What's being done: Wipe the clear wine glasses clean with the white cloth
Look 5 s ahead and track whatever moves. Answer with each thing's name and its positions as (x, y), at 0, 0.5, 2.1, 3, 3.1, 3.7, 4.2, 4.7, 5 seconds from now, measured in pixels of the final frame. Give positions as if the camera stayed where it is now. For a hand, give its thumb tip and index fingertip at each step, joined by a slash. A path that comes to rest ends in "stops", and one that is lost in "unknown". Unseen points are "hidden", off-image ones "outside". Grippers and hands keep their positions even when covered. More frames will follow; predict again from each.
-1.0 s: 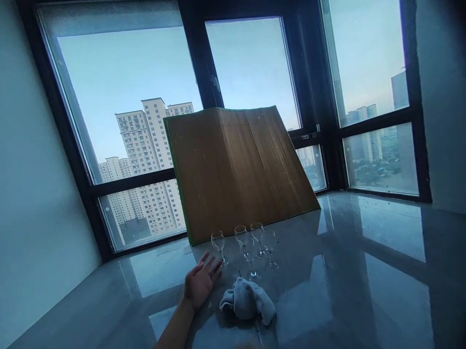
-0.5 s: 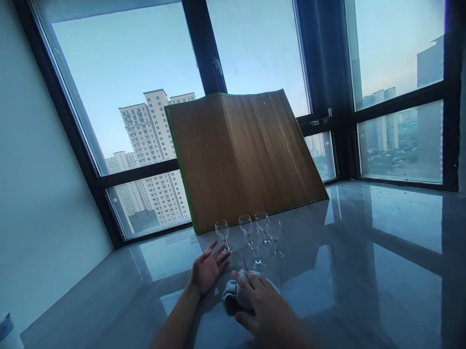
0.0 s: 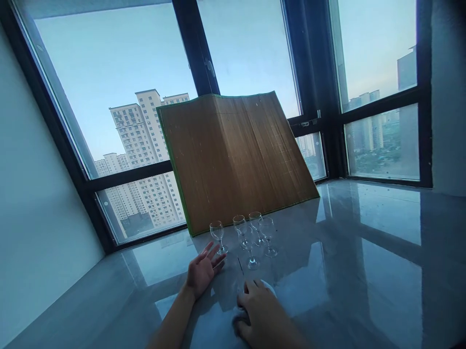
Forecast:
white cloth: (251, 301) (283, 284) (205, 269) (220, 267) (223, 259) (219, 257) (227, 245) (214, 258) (215, 263)
clear wine glass: (218, 236) (218, 236) hidden (208, 250) (203, 248) (213, 255) (219, 255) (209, 255) (211, 258)
left hand: (208, 252)/(214, 242) (229, 265)/(228, 251) unknown
right hand: (239, 323)/(239, 315) (284, 286)/(271, 265) (213, 288)/(203, 269) (226, 272)/(220, 270) (231, 264)/(226, 267) (225, 266)/(216, 248) (235, 253)/(226, 229) (220, 277)/(210, 237) (208, 289)/(212, 239)

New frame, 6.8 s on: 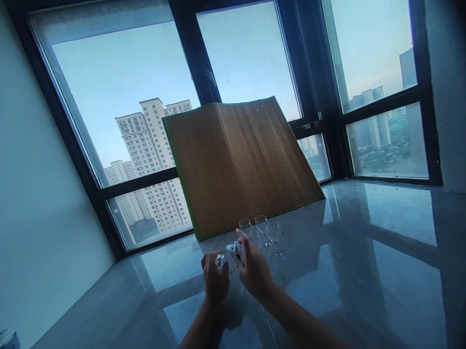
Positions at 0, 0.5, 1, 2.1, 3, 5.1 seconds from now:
white cloth: (235, 252) (228, 261) (229, 264) (222, 280) (240, 277) (246, 276)
clear wine glass: (226, 262) (209, 257) (200, 263) (209, 252) (205, 252) (209, 247)
clear wine glass: (256, 247) (256, 247) (256, 247) (256, 247) (256, 247) (220, 259)
left hand: (224, 260)/(223, 258) (224, 263)/(222, 263) (211, 257)/(212, 260) (217, 258)/(213, 261) (209, 258)/(206, 259) (219, 276)/(221, 260)
right hand: (242, 255)/(236, 230) (235, 272)/(229, 239) (234, 277)/(230, 246) (233, 280)/(223, 264) (250, 287)/(244, 280) (255, 263)/(246, 253)

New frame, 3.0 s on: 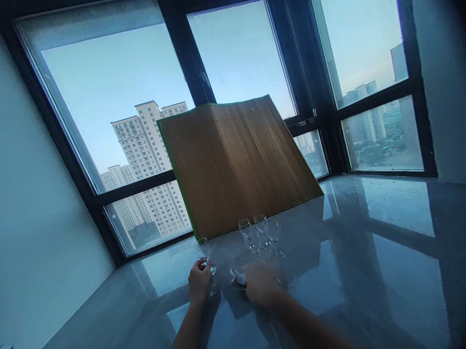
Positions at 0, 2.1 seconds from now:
clear wine glass: (256, 245) (221, 261)
left hand: (209, 259)/(207, 261) (221, 277)/(223, 261)
right hand: (251, 288)/(246, 281) (256, 263)/(246, 253)

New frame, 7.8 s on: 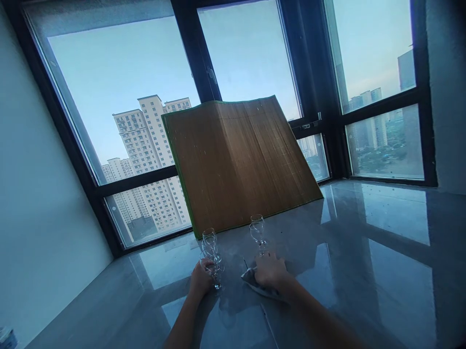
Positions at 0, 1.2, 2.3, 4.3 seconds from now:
white cloth: (255, 279) (250, 276) (257, 265) (245, 293)
clear wine glass: (258, 228) (258, 228) (258, 228) (230, 252)
clear wine glass: (259, 238) (233, 240) (227, 239) (227, 239)
right hand: (259, 273)/(255, 264) (248, 272)/(238, 260) (257, 256)/(256, 251) (235, 277)/(237, 264)

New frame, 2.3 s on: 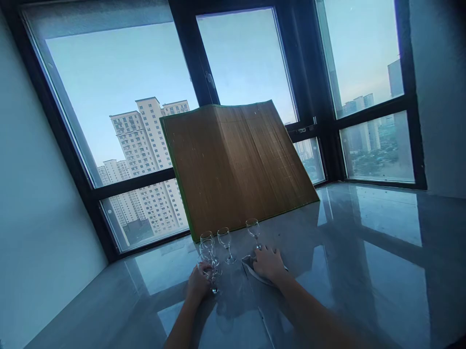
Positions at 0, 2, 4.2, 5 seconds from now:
white cloth: (255, 269) (243, 297) (250, 244) (242, 255)
clear wine glass: (209, 270) (210, 273) hidden (223, 276)
clear wine glass: (253, 233) (228, 256) stops
right hand: (254, 260)/(254, 254) (233, 281)/(235, 268) (252, 249)/(250, 224) (244, 260)/(240, 223)

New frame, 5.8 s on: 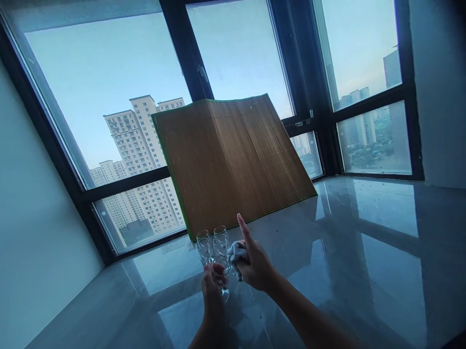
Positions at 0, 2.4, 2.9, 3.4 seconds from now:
white cloth: (237, 256) (246, 313) (247, 317) (245, 268)
clear wine glass: (219, 275) hidden hidden (234, 268)
right hand: (239, 261)/(240, 217) (242, 311)/(226, 250) (239, 312)/(225, 257) (249, 279)/(243, 241)

